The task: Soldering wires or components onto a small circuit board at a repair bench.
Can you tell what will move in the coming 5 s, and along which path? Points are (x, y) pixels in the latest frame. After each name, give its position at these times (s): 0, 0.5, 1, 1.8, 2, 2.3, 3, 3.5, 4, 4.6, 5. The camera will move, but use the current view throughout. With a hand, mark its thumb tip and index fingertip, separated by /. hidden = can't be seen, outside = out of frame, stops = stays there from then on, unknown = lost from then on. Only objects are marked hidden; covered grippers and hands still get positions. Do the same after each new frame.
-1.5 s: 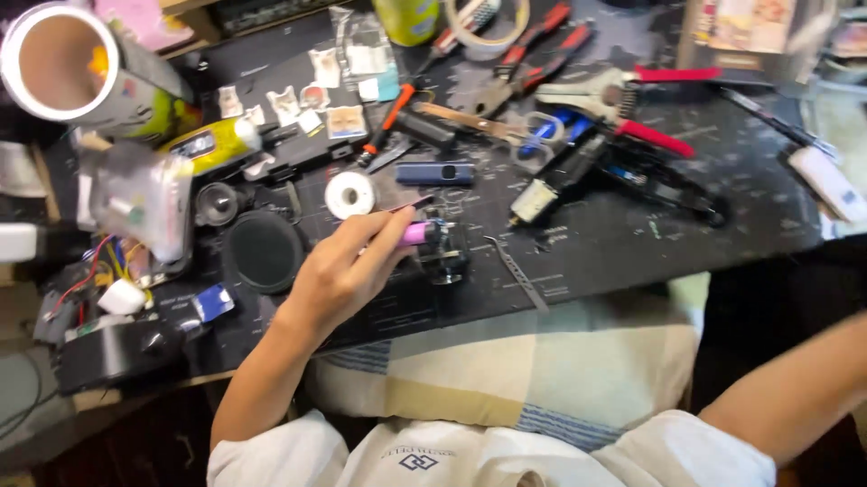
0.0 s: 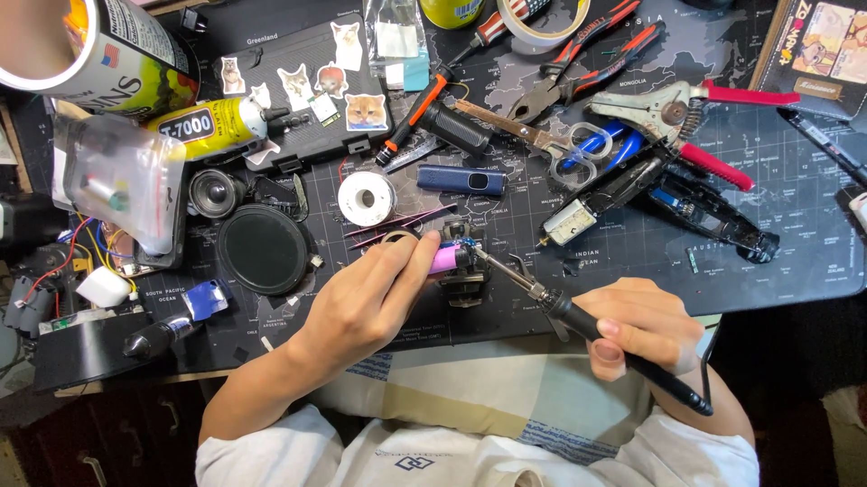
black soldering iron: (576, 317) (571, 327) (561, 334) (566, 332) (567, 331) (573, 327) (580, 320) stops
left hand: (434, 265)/(434, 240) (434, 263)/(434, 239) (439, 270)/(431, 238) (444, 280)/(431, 238) (437, 278)/(432, 241) (440, 268)/(440, 244) (436, 268)/(438, 246) (436, 266)/(439, 241) (441, 262)/(445, 238) (445, 261)/(452, 238) (442, 259)/(453, 240)
right hand: (608, 342)/(603, 332) (592, 349)/(594, 341) (581, 357)/(594, 348) (586, 355)/(597, 344) (586, 357)/(595, 341) (592, 352)/(594, 342) (599, 344)/(602, 335) stops

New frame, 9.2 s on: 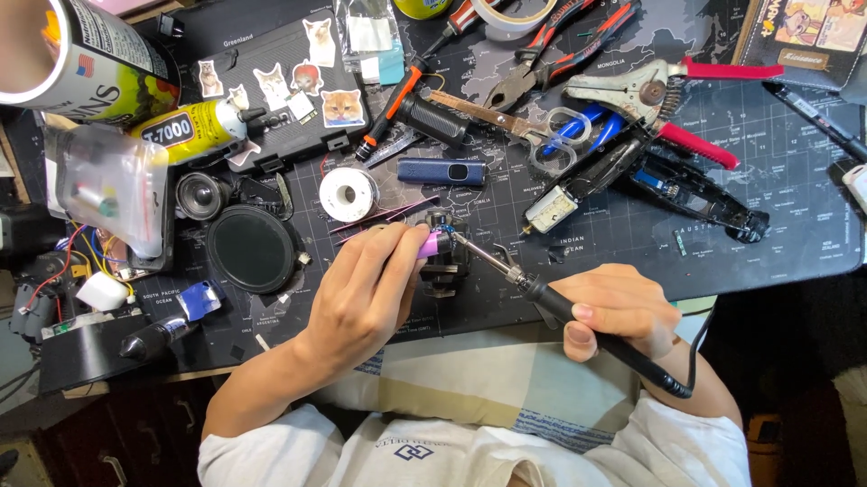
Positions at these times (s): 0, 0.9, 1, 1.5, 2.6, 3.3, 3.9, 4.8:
black soldering iron: (558, 304) (558, 302) (558, 303) (555, 302) (585, 286) (593, 278) (594, 278) (604, 265)
small circuit board with pink battery: (429, 243) (429, 245) (429, 245) (428, 246) (430, 243) (429, 245) (425, 247) (335, 202)
left hand: (419, 253)/(424, 230) (425, 253)/(427, 233) (424, 254)/(426, 234) (425, 253)/(427, 234) (423, 251)/(427, 231) (424, 251)/(427, 232) (422, 253)/(425, 232) (318, 215)/(343, 186)
right hand: (571, 326)/(572, 317) (575, 324)/(577, 312) (574, 325)/(577, 314) (570, 327)/(573, 314) (603, 311)/(611, 302) (603, 314)/(616, 293) (602, 314)/(612, 290) (626, 306)/(647, 273)

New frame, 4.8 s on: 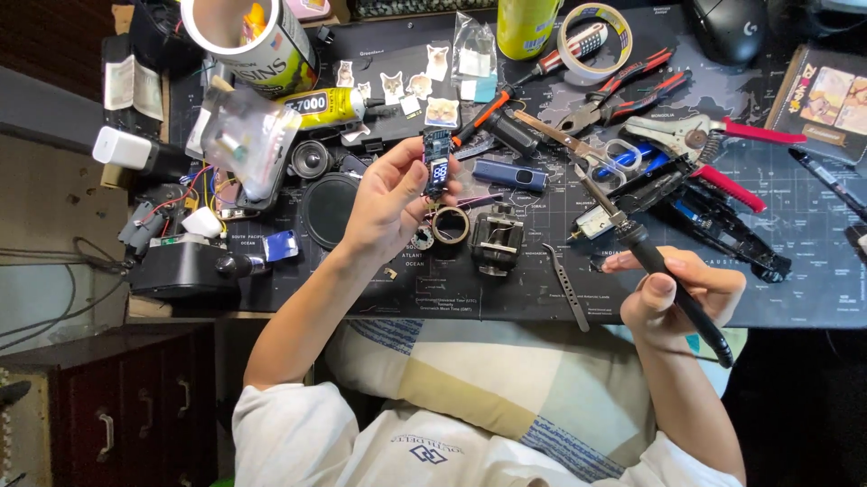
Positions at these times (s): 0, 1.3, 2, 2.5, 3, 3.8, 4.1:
small circuit board with pink battery: (436, 162) (437, 177) (436, 180) (436, 185) (437, 179) stops
left hand: (425, 166)/(443, 154) (427, 178)/(446, 163) (424, 182)/(446, 161) (423, 183)/(442, 167) (423, 173)/(438, 154) (435, 183)/(446, 157) (437, 186)/(450, 155)

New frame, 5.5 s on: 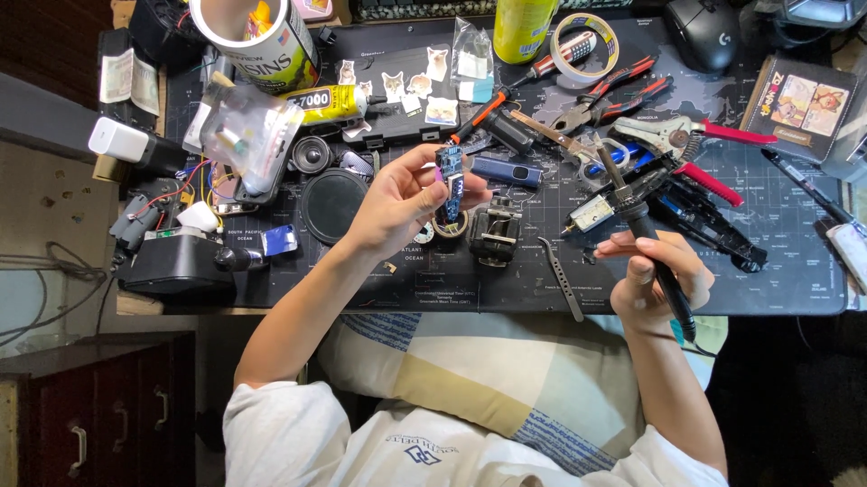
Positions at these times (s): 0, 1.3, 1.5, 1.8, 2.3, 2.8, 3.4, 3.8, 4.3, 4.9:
black soldering iron: (639, 223) (640, 225) (642, 225) (640, 223) (599, 235) (655, 257) (663, 234) (657, 234) (651, 256) (638, 258)
small circuit board with pink battery: (451, 180) (446, 188) (443, 188) (448, 191) (493, 222) (533, 261) (559, 279) (561, 285) (564, 288) (567, 292)
left hand: (447, 189)/(462, 166) (440, 176)/(460, 160) (432, 170)/(454, 159) (438, 175)/(458, 162) (462, 209)/(492, 189) (514, 271)/(519, 233) (538, 287)/(544, 258) (544, 300)/(547, 263) (552, 310)/(551, 268) (554, 313)/(556, 278)
right hand: (647, 265)/(645, 246) (640, 268)/(642, 241) (637, 266)/(641, 241) (634, 268)/(638, 241) (516, 279)/(567, 273) (561, 295)/(620, 302) (589, 288)/(641, 283) (585, 291)/(630, 286) (587, 297)/(620, 301) (582, 298)/(612, 311)

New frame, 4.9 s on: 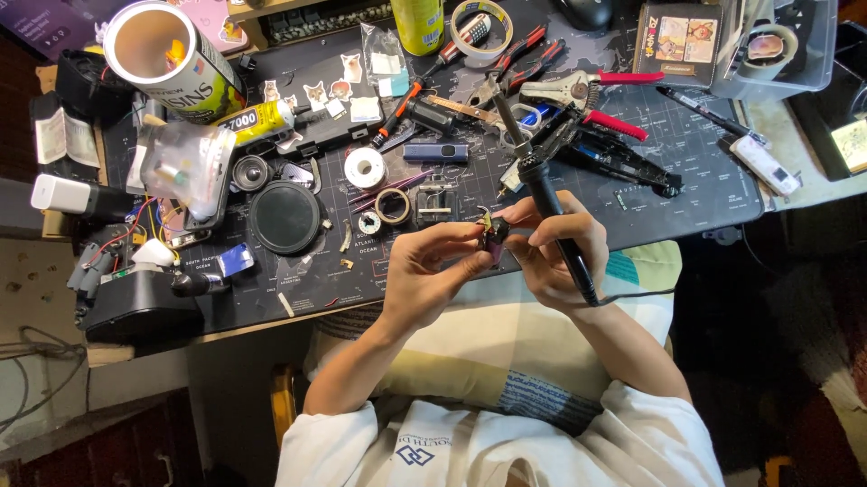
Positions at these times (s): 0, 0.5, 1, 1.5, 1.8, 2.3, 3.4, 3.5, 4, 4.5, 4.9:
black soldering iron: (539, 187) (534, 190) (524, 231) (551, 304) (545, 308) (555, 316) (557, 309) (557, 309) (567, 294) (573, 259) (570, 214)
small circuit board with pink battery: (493, 235) (481, 244) (478, 268) (472, 282) (474, 281) (485, 297) (493, 309) (493, 309) (493, 300) (489, 292) (464, 268)
left hand: (490, 261)/(484, 227) (486, 272)/(483, 231) (481, 263)/(471, 252) (470, 285)/(480, 305) (469, 283)/(480, 305) (476, 300)/(470, 287) (489, 298)/(492, 294) (490, 299)/(491, 294) (497, 300)/(487, 283) (499, 300)/(486, 274) (486, 284)/(477, 245)
right hand: (502, 235)/(529, 240) (492, 249)/(527, 244) (491, 288)/(523, 279) (511, 314)/(537, 351) (503, 313)/(531, 353) (516, 324)/(538, 360) (510, 328)/(541, 362) (510, 328)/(540, 361) (509, 323)/(539, 349) (502, 307)/(542, 309) (498, 295)/(554, 271)

